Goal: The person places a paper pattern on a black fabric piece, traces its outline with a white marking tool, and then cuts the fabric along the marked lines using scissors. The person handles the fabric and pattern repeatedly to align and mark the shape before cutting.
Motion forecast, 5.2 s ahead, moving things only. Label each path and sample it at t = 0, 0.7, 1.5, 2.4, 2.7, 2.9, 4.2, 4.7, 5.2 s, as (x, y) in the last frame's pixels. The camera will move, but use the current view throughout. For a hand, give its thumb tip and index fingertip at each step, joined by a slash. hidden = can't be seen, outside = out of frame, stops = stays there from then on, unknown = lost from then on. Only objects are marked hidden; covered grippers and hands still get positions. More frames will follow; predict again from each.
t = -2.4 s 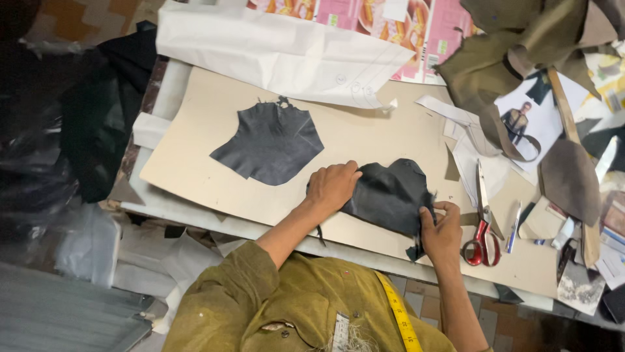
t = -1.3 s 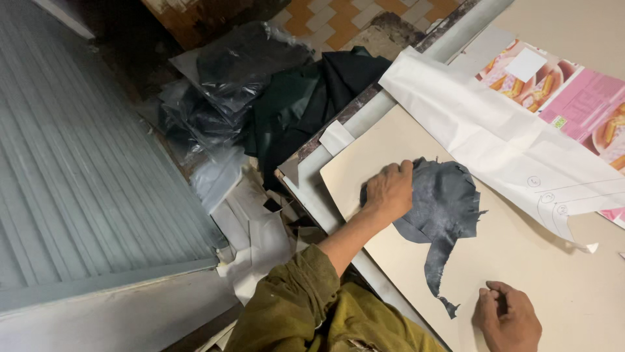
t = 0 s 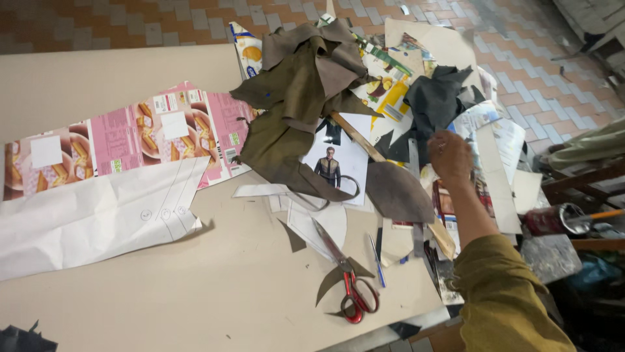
rectangular black leather piece with white marking: (433, 106) (452, 22) (257, 292) (238, 313) (289, 305) (337, 314) outside outside outside
right hand: (430, 142)/(434, 135) outside (303, 255)/(304, 259) (315, 274)/(325, 281) (371, 289)/(375, 302) (395, 318)/(389, 320) outside outside outside

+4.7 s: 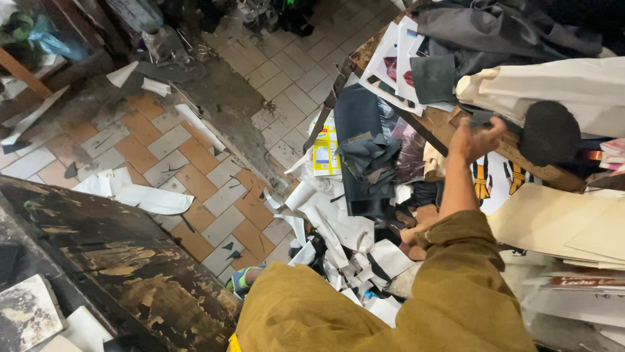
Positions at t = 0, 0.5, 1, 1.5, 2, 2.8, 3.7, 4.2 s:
right hand: (462, 119)/(486, 117) (395, 108)/(413, 97) (199, 141)/(201, 132) outside unknown

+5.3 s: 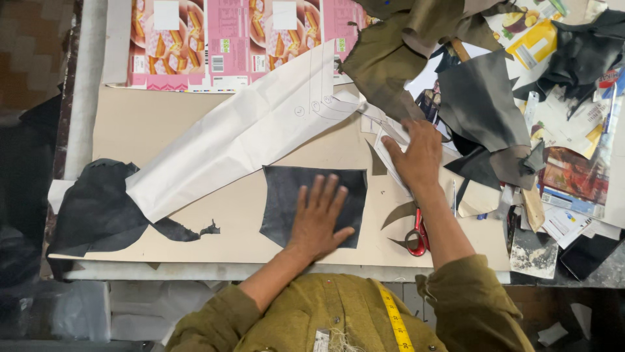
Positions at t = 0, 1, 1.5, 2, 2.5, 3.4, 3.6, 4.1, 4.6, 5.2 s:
angular black leather piece: (312, 205) (330, 221) (324, 214) (323, 207) (321, 207) (331, 211) (331, 211) (328, 211) (319, 207) (322, 208)
V-shaped white paper strip: (389, 125) (335, 191) (333, 182) (325, 181) (324, 182) (317, 174) (318, 188) (311, 193) (317, 194) (330, 187)
left hand: (350, 230)/(342, 189) (324, 212)/(313, 182) (340, 228)/(326, 187) (347, 236)/(340, 196) (350, 239)/(349, 202) (283, 225)/(281, 215) (277, 222)/(265, 220) (289, 226)/(277, 222) (318, 227)/(310, 197) (342, 240)/(344, 201)
right hand: (389, 139)/(402, 124) (347, 193)/(344, 182) (349, 187)/(353, 178) (391, 195)/(385, 190) (354, 212)/(362, 196) (351, 188)/(357, 184) (356, 194)/(369, 195) (362, 192)/(371, 193) (348, 233)/(347, 207) (374, 234)/(374, 209)

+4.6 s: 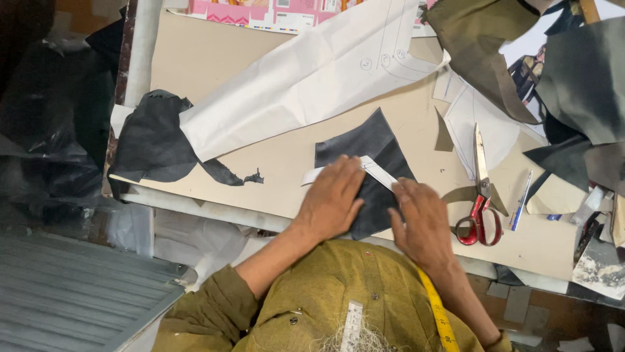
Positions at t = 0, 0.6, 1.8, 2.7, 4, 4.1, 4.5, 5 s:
V-shaped white paper strip: (366, 162) (382, 156) (388, 159) (388, 161) (390, 161) (387, 172) (398, 199) (399, 198)
left hand: (361, 197)/(359, 165) (383, 215)/(394, 174) (334, 165)/(325, 143) (338, 166)/(330, 149) (335, 167)/(333, 159) (335, 180)/(336, 179) (336, 224)/(340, 224) (336, 223)/(341, 225)
right hand: (393, 210)/(399, 182) (420, 216)/(426, 190) (392, 218)/(400, 190) (444, 210)/(438, 199) (431, 203)/(409, 197) stops

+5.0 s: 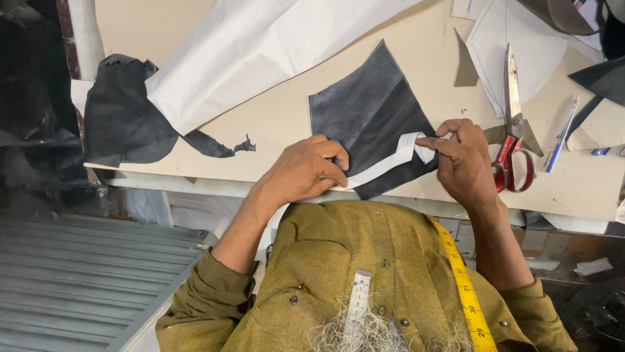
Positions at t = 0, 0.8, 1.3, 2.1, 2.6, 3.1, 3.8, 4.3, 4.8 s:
V-shaped white paper strip: (406, 147) (382, 170) (420, 118) (370, 115) (371, 114) (364, 114) (369, 108) (375, 104) (384, 96)
left hand: (338, 184)/(343, 186) (343, 136)/(347, 142) (413, 131)/(441, 94) (365, 110)/(359, 90) (320, 127)/(335, 122) (303, 124)/(337, 117) (308, 114)/(339, 111) (321, 113)/(325, 103) (311, 106)/(306, 90)
right hand: (447, 147)/(420, 142) (421, 164)/(415, 162) (416, 128)/(434, 83) (408, 155)/(425, 147) (409, 156)/(432, 151) (422, 152)/(425, 151) (414, 150)/(425, 146) (420, 149)/(434, 143) (427, 147)/(442, 143)

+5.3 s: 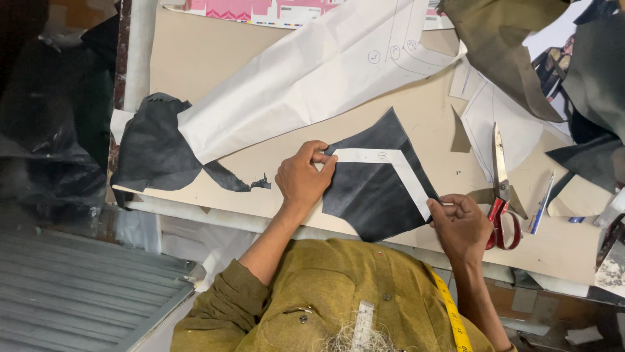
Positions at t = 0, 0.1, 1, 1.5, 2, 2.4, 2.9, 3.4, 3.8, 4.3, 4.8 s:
angular black leather piece: (378, 182) (375, 182) (375, 200) stops
V-shaped white paper strip: (396, 156) (393, 157) (391, 161) (403, 167) (436, 179) (462, 188) (427, 183) (393, 161) (390, 150) (393, 148) (384, 143)
large white paper sleeve pattern: (314, 78) (314, 78) (306, 70) (284, 75) (290, 128) (283, 106) (268, 105) (266, 106) (254, 107) (256, 105) (261, 102)
left hand: (333, 159)/(324, 148) (330, 160)/(321, 150) (375, 121)/(369, 94) (384, 115)/(403, 105) (372, 180)/(388, 174) (362, 190)/(367, 183) (371, 194)/(369, 132) (377, 198)/(380, 137) (378, 192)/(385, 148) (383, 191)/(392, 146) (382, 189)/(392, 146)
right hand: (432, 202)/(441, 201) (429, 202)/(439, 201) (416, 192)/(419, 179) (401, 175)/(405, 164) (405, 132)/(412, 115) (465, 187)/(468, 183) (427, 183)/(427, 181) (394, 163)/(396, 168) (409, 156)/(411, 164) (415, 181)/(423, 177) (406, 192)/(407, 184)

